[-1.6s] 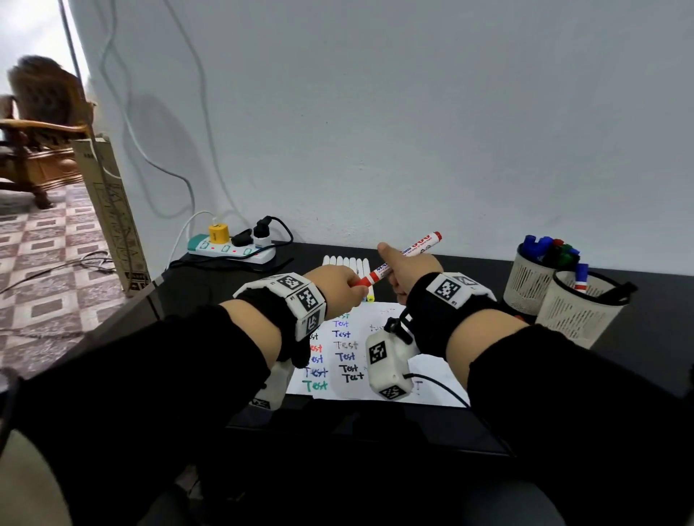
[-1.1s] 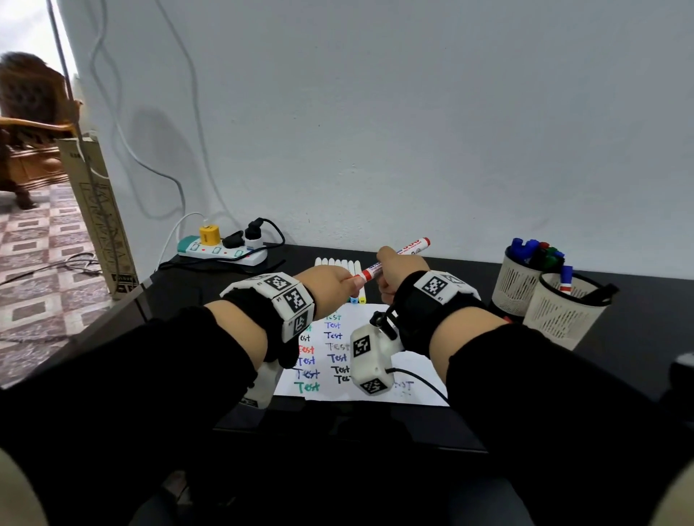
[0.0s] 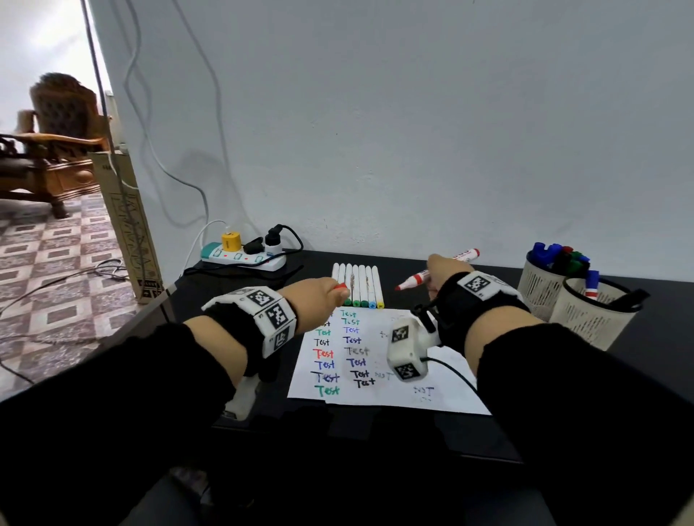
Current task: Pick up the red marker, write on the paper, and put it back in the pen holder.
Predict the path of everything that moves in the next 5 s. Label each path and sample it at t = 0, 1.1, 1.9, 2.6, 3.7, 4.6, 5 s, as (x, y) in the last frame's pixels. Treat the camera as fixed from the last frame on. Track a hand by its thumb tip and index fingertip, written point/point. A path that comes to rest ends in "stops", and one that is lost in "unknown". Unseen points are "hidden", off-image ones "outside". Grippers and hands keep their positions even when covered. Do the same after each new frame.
red marker with white barrel: (438, 269) (411, 347) (409, 353) (413, 353) (420, 354) (423, 354) (441, 325)
left hand: (344, 283)/(334, 299) (338, 303)/(324, 320) (341, 309)/(328, 321) (342, 310)/(329, 322) (342, 311)/(330, 322) (342, 312)/(331, 325) (355, 325)/(344, 325)
right hand: (421, 261)/(422, 272) (384, 351)/(391, 358) (385, 358)/(397, 361) (388, 359)/(403, 359) (396, 361)/(409, 359) (399, 362)/(409, 362) (417, 325)/(430, 330)

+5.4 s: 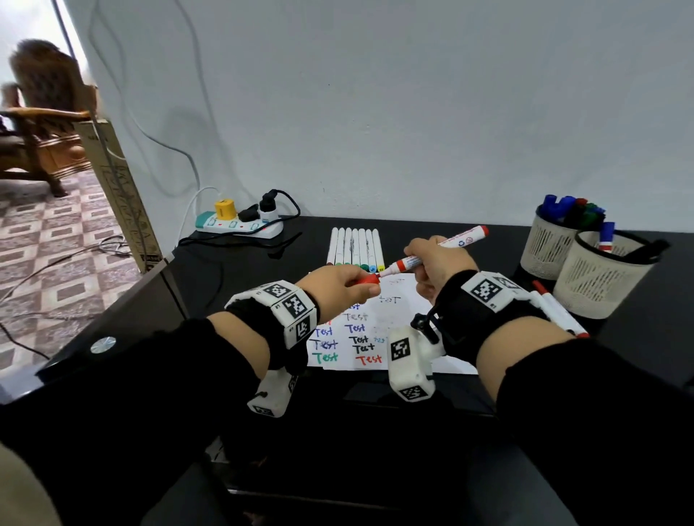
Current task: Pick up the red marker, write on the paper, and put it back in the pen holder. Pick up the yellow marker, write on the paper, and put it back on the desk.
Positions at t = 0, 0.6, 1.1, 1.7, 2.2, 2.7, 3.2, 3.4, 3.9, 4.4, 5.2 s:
red marker with white barrel: (436, 249) (462, 237) (443, 230) (471, 228) (623, 216) (638, 211) (606, 235) (603, 240) (606, 244) stops
left hand: (379, 284)/(375, 284) (411, 250)/(414, 273) (402, 239)/(401, 265) (435, 213)/(437, 247) (478, 298)/(457, 273) (478, 322)/(460, 285) (477, 323)/(459, 287) (477, 324)/(458, 287) (444, 324)/(432, 286) (363, 318)/(360, 279) (351, 317)/(350, 278)
right hand: (408, 252)/(428, 255) (428, 240)/(453, 244) (437, 217)/(437, 235) (478, 224)/(476, 220) (599, 213)/(598, 224) (616, 207)/(621, 214) (598, 228)/(603, 226) (595, 227)/(600, 223) (547, 202)/(547, 215) (419, 233)/(423, 238) (382, 270)/(387, 261)

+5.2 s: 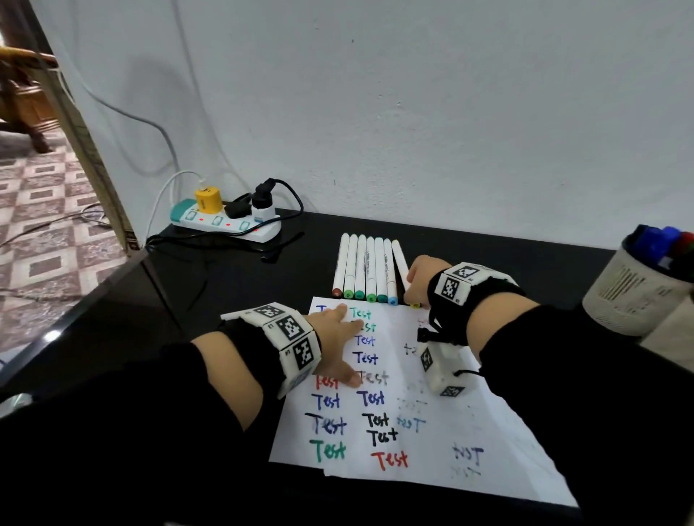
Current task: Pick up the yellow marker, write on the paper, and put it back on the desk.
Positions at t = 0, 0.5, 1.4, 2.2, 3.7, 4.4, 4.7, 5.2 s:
white marker with yellow end: (402, 269) (442, 261) (439, 270) (454, 255) (444, 294) (454, 297) (456, 297) (461, 298)
left hand: (362, 381)/(363, 315) (363, 380)/(362, 315) (396, 297)/(394, 290) (399, 281)/(402, 294) (364, 289)/(352, 310) stops
right hand: (404, 301)/(410, 287) (458, 280)/(460, 289) (412, 244)/(424, 277) (420, 250)/(431, 266) (404, 284)/(421, 297) (419, 291)/(435, 303) (421, 293)/(438, 303) (427, 293)/(442, 302)

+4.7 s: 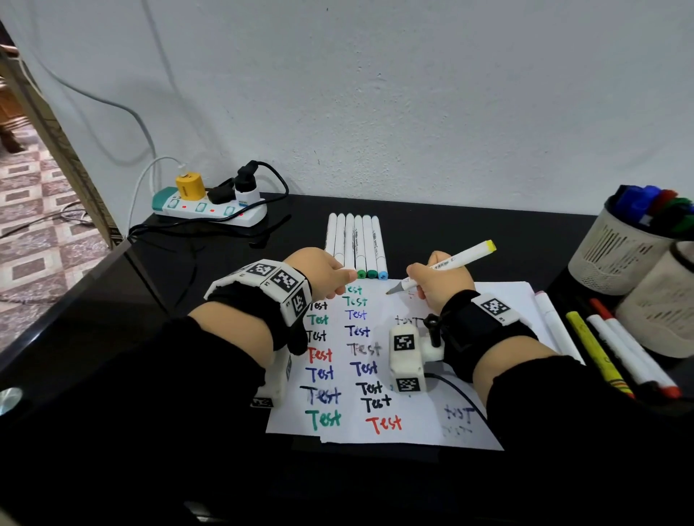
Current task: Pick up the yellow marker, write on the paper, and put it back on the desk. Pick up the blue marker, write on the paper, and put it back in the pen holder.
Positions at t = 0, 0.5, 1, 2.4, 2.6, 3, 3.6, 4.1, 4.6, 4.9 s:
white marker with yellow end: (445, 267) (450, 267) (453, 262) (424, 229) (431, 222) (389, 236) (494, 258) (582, 329) (561, 329) (555, 314)
left hand: (354, 268)/(344, 289) (355, 269)/(344, 288) (359, 275)/(354, 281) (373, 246)/(373, 259) (378, 244)/(377, 256) (349, 247)/(353, 242) (414, 301)/(388, 257) (424, 371)/(395, 302) (418, 370)/(396, 296) (419, 368)/(396, 295)
right hand: (410, 266)/(427, 274) (416, 266)/(431, 273) (418, 259)/(434, 271) (380, 228)/(406, 239) (383, 220)/(405, 236) (434, 222)/(450, 222) (511, 273)/(520, 275) (561, 334)/(601, 339) (540, 344)/(574, 348) (555, 335)/(578, 333)

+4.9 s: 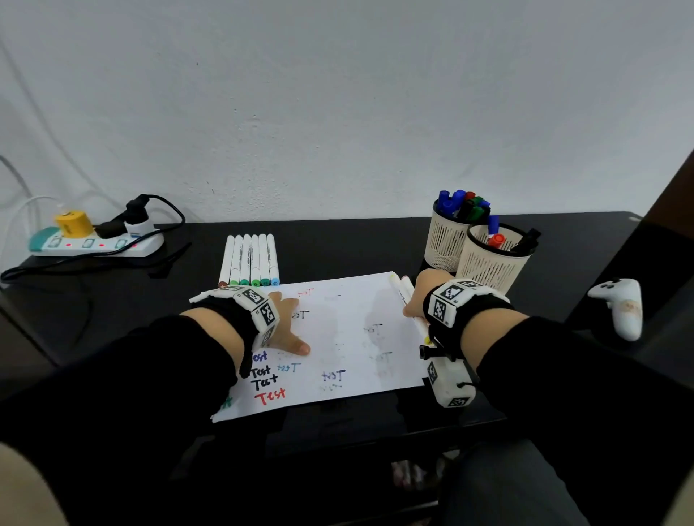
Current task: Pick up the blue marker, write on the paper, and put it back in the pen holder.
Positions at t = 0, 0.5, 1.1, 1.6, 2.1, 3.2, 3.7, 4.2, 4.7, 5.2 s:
white marker with blue end: (272, 259) (272, 259) (272, 259) (272, 259) (273, 259) (288, 247) (278, 233) (295, 229) (290, 228) (328, 229)
left hand: (308, 352)/(290, 297) (307, 349)/(287, 296) (242, 353)/(236, 297) (240, 356)/(235, 301) (239, 356)/(235, 303) (251, 329)/(238, 297) (272, 285)/(254, 294) (265, 270)/(257, 287) (256, 262)/(255, 275) (234, 274)/(228, 294)
right hand: (409, 306)/(421, 300) (402, 293)/(420, 298) (323, 267)/(337, 272) (272, 263)/(283, 268) (275, 264)/(283, 264) (285, 259)/(286, 260) (266, 238)/(269, 248) (273, 234)/(281, 245) (269, 232)/(277, 237) (305, 227)/(311, 237)

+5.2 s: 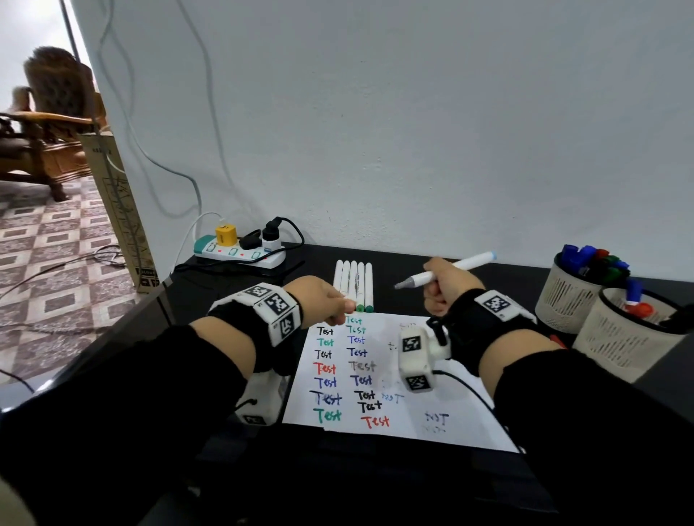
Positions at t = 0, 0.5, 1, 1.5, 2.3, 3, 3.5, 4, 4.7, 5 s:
white marker with blue end: (447, 270) (430, 288) (420, 297) (423, 299) (425, 301) (430, 301) (432, 300) (417, 278) (402, 270) (407, 279)
left hand: (358, 299)/(349, 316) (351, 289)/(344, 304) (356, 302)/(343, 315) (356, 304)/(344, 318) (356, 304)/(344, 319) (356, 306)/(345, 319) (357, 307)/(345, 318) (366, 310)/(360, 304) (363, 292)/(363, 299) (365, 293)/(364, 302)
right hand: (422, 265)/(429, 276) (397, 282)/(402, 297) (390, 295)/(403, 305) (394, 296)/(407, 305) (397, 299)/(411, 306) (405, 301)/(417, 306) (406, 302)/(419, 307) (388, 280)/(406, 288) (369, 280)/(377, 279) (371, 286)/(378, 286)

